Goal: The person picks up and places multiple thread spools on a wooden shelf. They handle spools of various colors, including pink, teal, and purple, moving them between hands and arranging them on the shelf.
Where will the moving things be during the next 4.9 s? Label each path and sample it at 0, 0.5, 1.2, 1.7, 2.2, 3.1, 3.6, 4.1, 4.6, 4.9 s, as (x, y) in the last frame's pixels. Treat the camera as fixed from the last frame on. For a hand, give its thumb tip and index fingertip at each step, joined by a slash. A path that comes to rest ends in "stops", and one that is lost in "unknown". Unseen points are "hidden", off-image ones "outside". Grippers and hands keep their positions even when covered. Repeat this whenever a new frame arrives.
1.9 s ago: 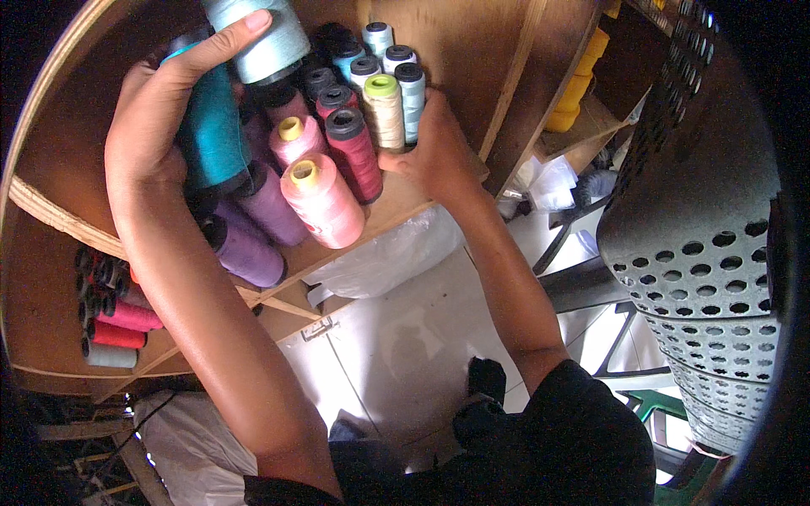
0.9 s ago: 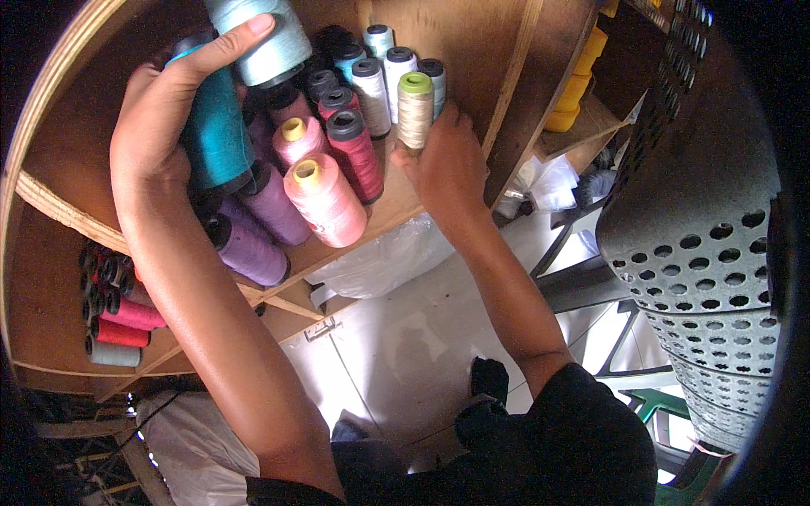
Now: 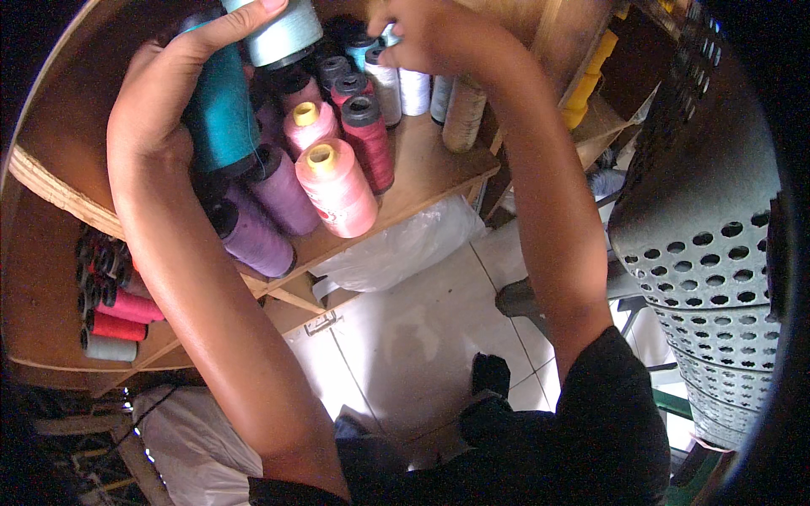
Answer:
large pale blue thread spool: (278, 25) (270, 30) (271, 17) (267, 15) (272, 14) (264, 19) (261, 21) (253, 26) (255, 19) (269, 24)
small white spool with black cap: (385, 89) (387, 19) (416, 29) hidden hidden hidden hidden hidden (414, 31) (414, 31)
small pale aqua spool with black cap: (391, 35) (391, 35) (391, 35) (391, 35) (391, 35) (391, 35) (388, 46) (374, 13) (386, 66) (376, 69)
left hand: (285, 4)/(255, 42) (281, 8)/(255, 45) (282, 10)/(256, 45) (281, 9)/(252, 44) (290, 6)/(258, 43) (283, 7)/(258, 39) (269, 5)/(244, 49) (261, 15)/(251, 40) (258, 16)/(241, 42) (265, 17)/(248, 42)
right hand: (391, 46)/(399, 38) outside (376, 21)/(380, 19) (350, 34)/(363, 26) (347, 32)/(360, 28) (346, 20)/(354, 12) (363, 16)/(367, 6) (414, 13)/outside (378, 77)/(383, 48) (380, 83)/(380, 46)

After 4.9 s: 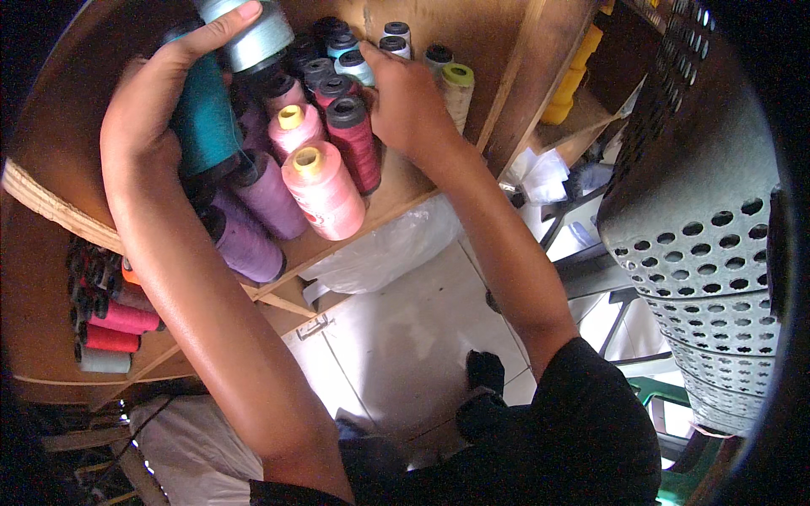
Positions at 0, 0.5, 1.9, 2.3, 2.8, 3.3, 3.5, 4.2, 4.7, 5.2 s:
cream spool with green cap: (456, 95) (456, 95) (456, 95) (456, 95) (456, 95) (456, 95) (449, 104) (434, 119) (395, 133) (393, 131)
small light blue spool with black cap: (437, 62) (437, 62) (429, 67) (384, 109) (381, 101) (377, 81) stops
small white spool with black cap: (397, 32) (397, 32) (397, 32) (397, 32) (397, 32) (397, 32) (397, 32) (397, 32) (397, 32) (376, 26)
left hand: (245, 22)/(230, 47) (246, 23)/(231, 43) (250, 25)/(233, 49) (247, 25)/(229, 51) (251, 21)/(229, 51) (257, 17)/(233, 47) (262, 14)/(235, 45) (266, 16)/(235, 49) (268, 16)/(236, 49) (255, 17)/(229, 51)
right hand: (362, 84)/(361, 48) (385, 94)/(380, 65) (446, 37)/(449, 24) (381, 106)/(374, 66) (385, 135)/(404, 89) (456, 106)/(470, 75) (447, 121)/(473, 96) (420, 148)/(447, 124) (408, 156)/(424, 125) (356, 8)/(365, 10)

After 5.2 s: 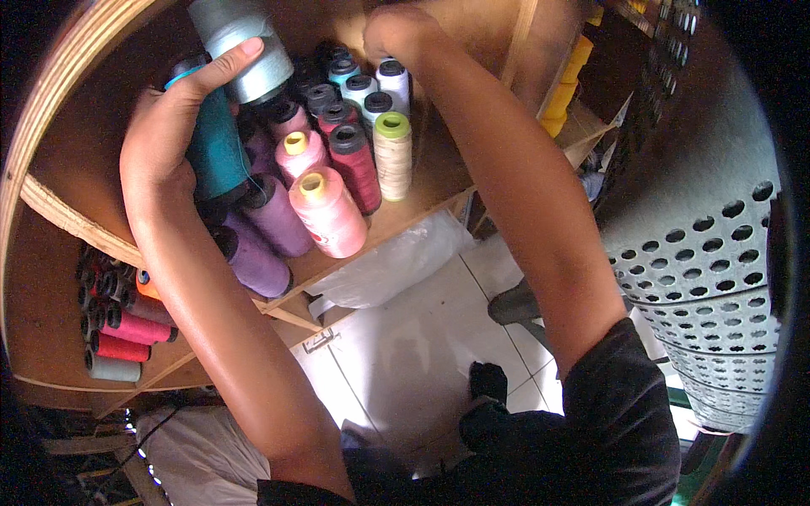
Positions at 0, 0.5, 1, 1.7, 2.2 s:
small white spool with black cap: (375, 48) (363, 43) (353, 42) stops
small lavender-white spool with black cap: (394, 83) (394, 83) (394, 83) (372, 54) (366, 50)
left hand: (263, 47)/(239, 77) (266, 42)/(257, 62) (255, 43)/(251, 63) (255, 52)/(242, 75) (258, 55)/(242, 77)
right hand: (357, 31)/(367, 32) (343, 34)/(354, 35) (370, 39)/(378, 32) (367, 69)/(375, 46) (366, 61)/(381, 53)

